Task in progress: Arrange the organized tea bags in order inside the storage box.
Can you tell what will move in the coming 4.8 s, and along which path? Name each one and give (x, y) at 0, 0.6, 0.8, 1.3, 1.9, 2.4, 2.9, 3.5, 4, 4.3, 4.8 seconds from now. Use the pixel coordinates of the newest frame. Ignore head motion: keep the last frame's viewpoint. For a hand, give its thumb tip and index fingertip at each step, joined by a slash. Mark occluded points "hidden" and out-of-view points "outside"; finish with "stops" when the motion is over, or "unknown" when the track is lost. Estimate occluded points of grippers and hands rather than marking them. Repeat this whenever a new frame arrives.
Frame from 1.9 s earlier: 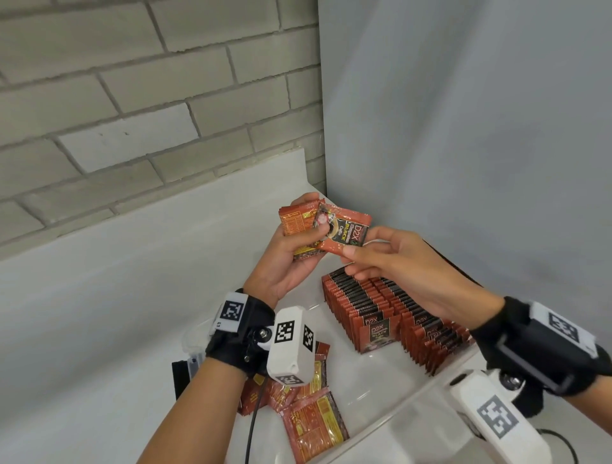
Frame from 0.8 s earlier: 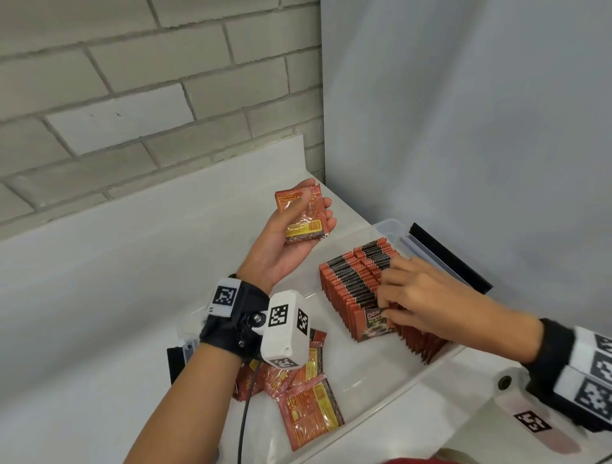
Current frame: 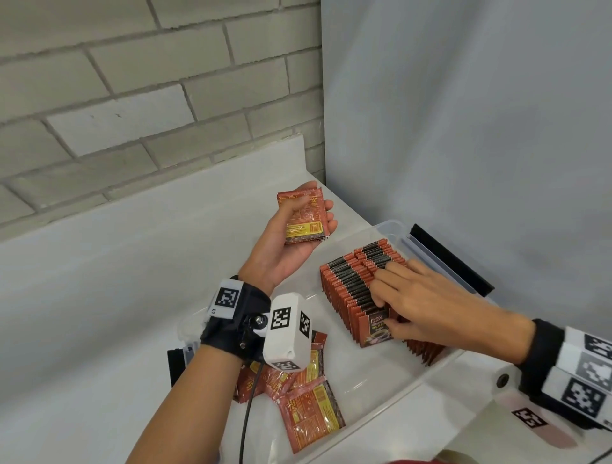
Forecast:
red coffee sachet: hidden (324, 225) (331, 228) (354, 234) (351, 227) (355, 259) (376, 330) (378, 329) stops
red coffee sachet: hidden hidden hidden hidden hidden hidden hidden hidden hidden (326, 225) (341, 232)
red coffee sachet: (303, 215) (320, 225) (324, 230) (329, 242) (309, 219) (310, 220) (313, 221) (314, 222) (315, 222) (320, 224) (314, 226)
left hand: (308, 200)/(317, 187) (336, 222)/(338, 194) (343, 227)/(343, 200) (326, 195)/(356, 216) (336, 215)/(336, 191) (328, 199)/(330, 189) (320, 202)/(330, 193) (323, 202)/(333, 195) (322, 204)/(334, 195) (334, 220)/(340, 192) (343, 220)/(348, 197)
right hand: (380, 321)/(378, 301) (358, 252)/(369, 246) (349, 247)/(358, 238) (362, 238)/(369, 236) (371, 213)/(363, 224) (366, 270)/(368, 267) (380, 339)/(381, 332) (379, 334)/(367, 307) (389, 348)/(394, 346) (366, 289)/(361, 288) (360, 239)/(362, 228)

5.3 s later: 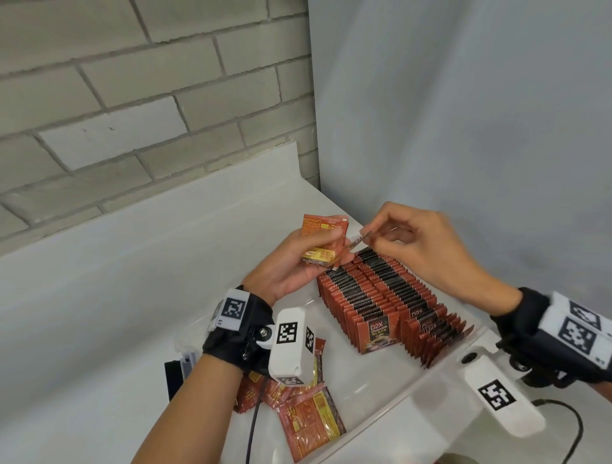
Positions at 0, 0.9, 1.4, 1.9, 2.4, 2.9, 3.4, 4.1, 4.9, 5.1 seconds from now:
red coffee sachet: (352, 243) (359, 249) (386, 355) (376, 337) (378, 339) stops
red coffee sachet: hidden hidden hidden hidden hidden (316, 225) (343, 232) (349, 244) (360, 324) (390, 380)
red coffee sachet: (323, 239) (304, 223) (302, 222) (303, 224) (303, 224) (311, 226) (312, 235) (312, 231) stops
left hand: (338, 232)/(348, 224) (326, 218)/(327, 210) (320, 212)/(322, 208) (317, 210)/(322, 208) (317, 209)/(322, 208) (321, 214)/(327, 209) (323, 205)/(350, 220) (340, 236)/(348, 220) (326, 216)/(334, 212) (325, 216)/(333, 212)
right hand: (367, 243)/(365, 238) (368, 254)/(363, 247) (380, 351)/(376, 342) (380, 341)/(367, 315) (396, 352)/(393, 342) (361, 289)/(361, 284) (350, 239)/(361, 230) (374, 228)/(374, 215) (375, 320)/(376, 314) (390, 367)/(389, 358)

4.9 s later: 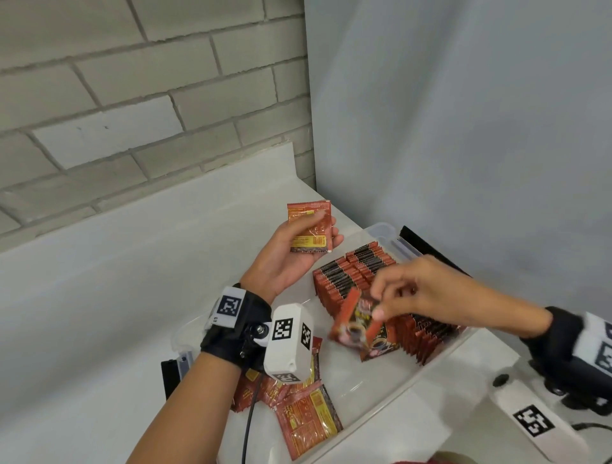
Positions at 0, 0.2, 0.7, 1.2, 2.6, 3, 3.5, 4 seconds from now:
red coffee sachet: (357, 320) (387, 376) (376, 337) (378, 340) (381, 335) (381, 335) (381, 335) hidden
red coffee sachet: (310, 227) (311, 227) (310, 227) (311, 228) (349, 221) (350, 230) (362, 245) (384, 339)
left hand: (322, 215)/(331, 211) (322, 215)/(330, 211) (321, 215)/(327, 210) (321, 215)/(327, 209) (320, 201)/(351, 217) (344, 243)/(355, 229) (350, 236)/(348, 207) (350, 285)/(374, 285)
right hand: (371, 317)/(373, 311) (386, 363)/(385, 355) (381, 344)/(381, 325) (390, 349)/(392, 340) (368, 226)/(361, 208) (373, 207)/(369, 189) (368, 257)/(377, 243) (383, 341)/(390, 327)

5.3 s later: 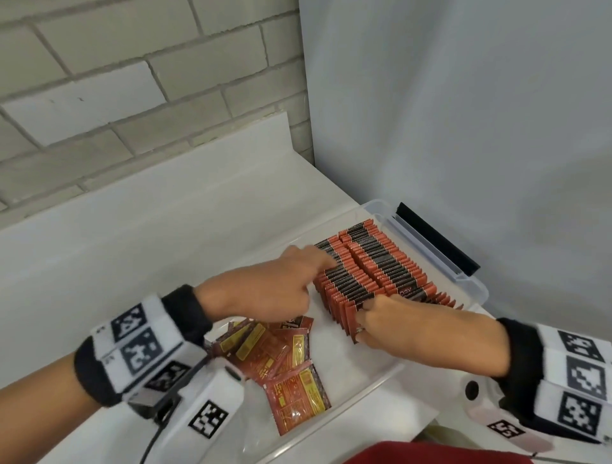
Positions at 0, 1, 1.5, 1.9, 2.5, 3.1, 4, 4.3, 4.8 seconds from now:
red coffee sachet: (356, 323) (363, 323) (375, 329) (373, 328) (376, 320) (374, 315) (369, 326) stops
bunch of orange-red sachets: (277, 364) (277, 364) (277, 364) (277, 364) (277, 364) (277, 364) (277, 364) (245, 375) (235, 385)
left hand: (296, 290)/(341, 260) (343, 335)/(368, 308) (340, 348)/(358, 324) (338, 350)/(352, 324) (360, 355)/(385, 325) (356, 352)/(384, 320) (251, 314)/(275, 308) (226, 371)/(239, 338) (226, 382)/(248, 351)
right hand: (376, 328)/(367, 329) (355, 329)/(378, 347) (429, 299)/(442, 326) (423, 316)/(442, 328) (422, 309)/(429, 309) (402, 283)/(397, 287) (312, 376)/(287, 340) (286, 376)/(272, 309) (282, 400)/(273, 328)

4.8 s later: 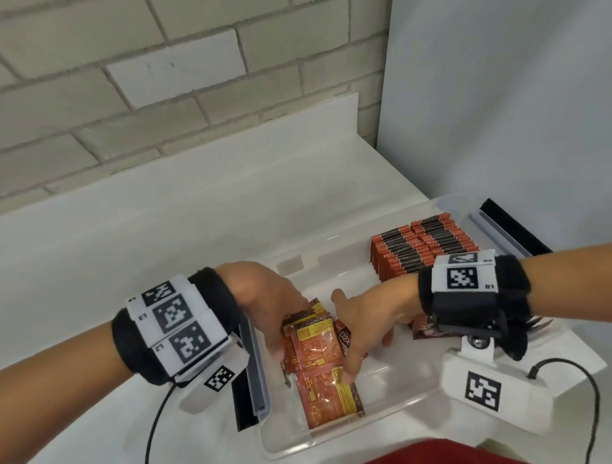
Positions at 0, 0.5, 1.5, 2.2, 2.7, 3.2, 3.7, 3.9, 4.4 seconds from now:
bunch of orange-red sachets: (318, 357) (315, 364) (309, 342) (346, 180) (342, 166) (349, 171) (353, 166) (351, 171) (351, 157)
left hand: (290, 352)/(307, 327) (313, 337)/(312, 293) (323, 325)/(314, 314) (339, 160)/(346, 169) (343, 156)/(344, 121) (351, 182)/(354, 149) (348, 177)/(346, 148) (345, 167)/(340, 141) (339, 162)/(328, 124)
right hand: (342, 380)/(329, 309) (309, 379)/(305, 361) (325, 349)/(311, 342) (340, 192)/(337, 166) (337, 165)/(352, 143) (348, 174)/(360, 131) (368, 154)/(377, 126) (361, 179)/(360, 137) (376, 148)/(372, 143)

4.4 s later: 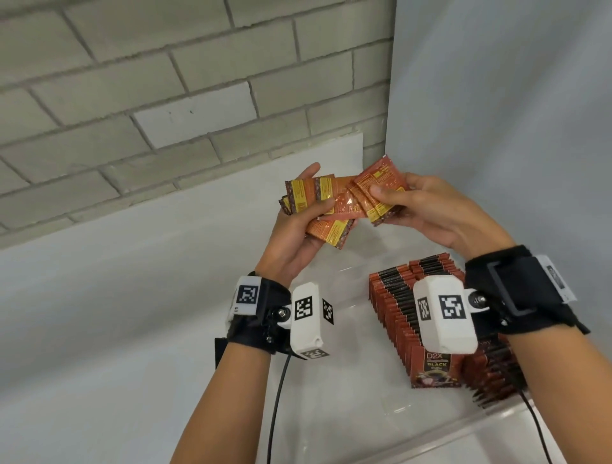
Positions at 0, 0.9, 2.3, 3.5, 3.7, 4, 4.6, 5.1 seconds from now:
bunch of orange-red sachets: (342, 201) (332, 203) (332, 200) (342, 202) (341, 200) (343, 196) (354, 207) (349, 209)
left hand: (335, 202)/(326, 167) (324, 200)/(301, 162) (326, 200)/(306, 175) (340, 206)/(330, 175) (334, 204)/(323, 175) (337, 206)/(325, 175) (336, 195)/(344, 192) (324, 191)/(342, 189)
right hand: (370, 190)/(368, 184) (356, 196)/(350, 194) (350, 204)/(349, 193) (365, 191)/(366, 189) (370, 190)/(373, 191) (375, 180)/(372, 183) (367, 192)/(359, 191) (356, 199)/(352, 199)

